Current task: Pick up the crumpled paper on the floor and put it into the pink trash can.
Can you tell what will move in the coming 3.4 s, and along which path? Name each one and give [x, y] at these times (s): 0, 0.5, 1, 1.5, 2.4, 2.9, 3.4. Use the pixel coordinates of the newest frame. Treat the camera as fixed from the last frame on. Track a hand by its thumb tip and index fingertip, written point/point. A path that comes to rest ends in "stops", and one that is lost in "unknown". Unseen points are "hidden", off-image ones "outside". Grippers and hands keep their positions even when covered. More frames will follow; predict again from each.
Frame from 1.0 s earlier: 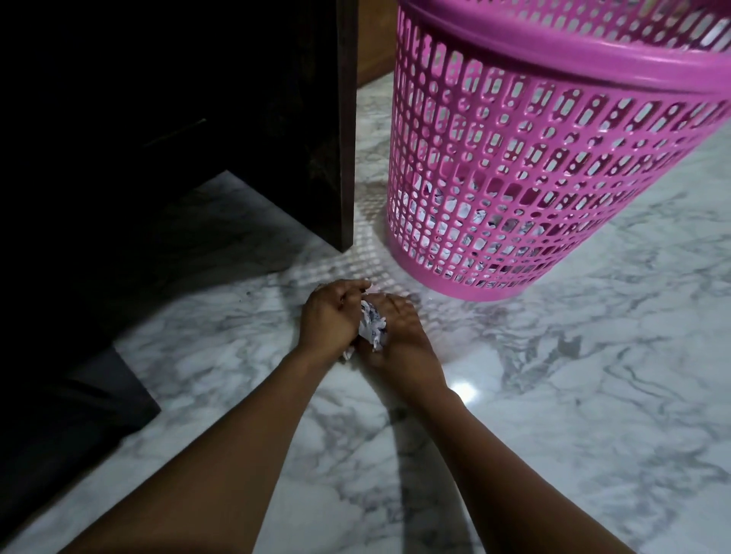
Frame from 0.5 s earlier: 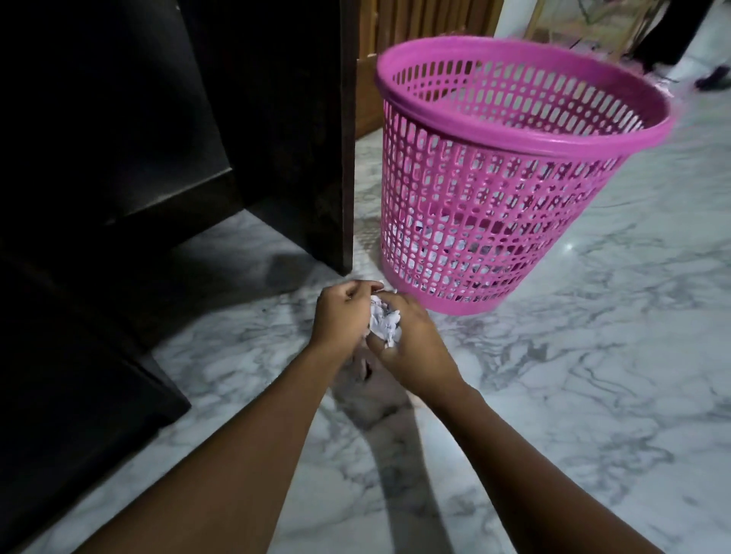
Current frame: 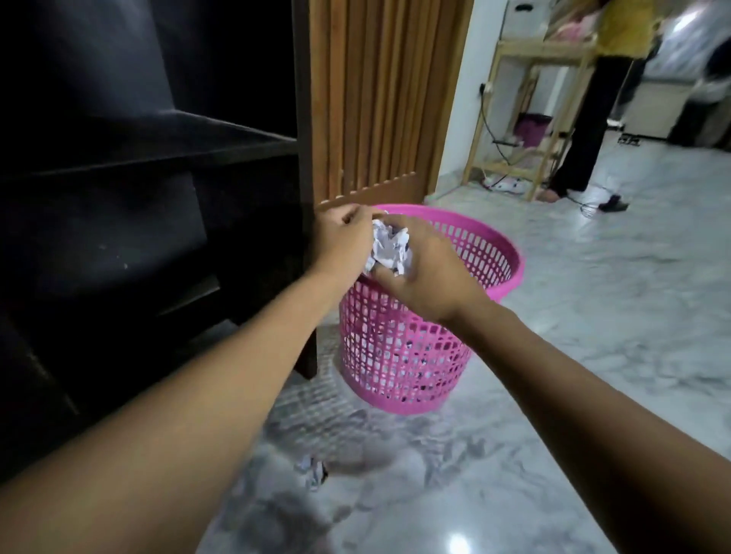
pink plastic trash can: [413, 314] [413, 314] [413, 314] [413, 314] [400, 368] [368, 385] [273, 421]
left hand: [362, 216]/[385, 215] [385, 225]/[394, 229] [335, 440]/[311, 428] [324, 464]/[315, 461] [344, 290]/[335, 262] [249, 353]/[260, 335] [88, 434]/[84, 407]
right hand: [364, 266]/[365, 229] [391, 274]/[410, 229] [367, 298]/[367, 290] [364, 296]/[366, 288] [381, 323]/[381, 313] [469, 344]/[493, 318] [362, 337]/[374, 308]

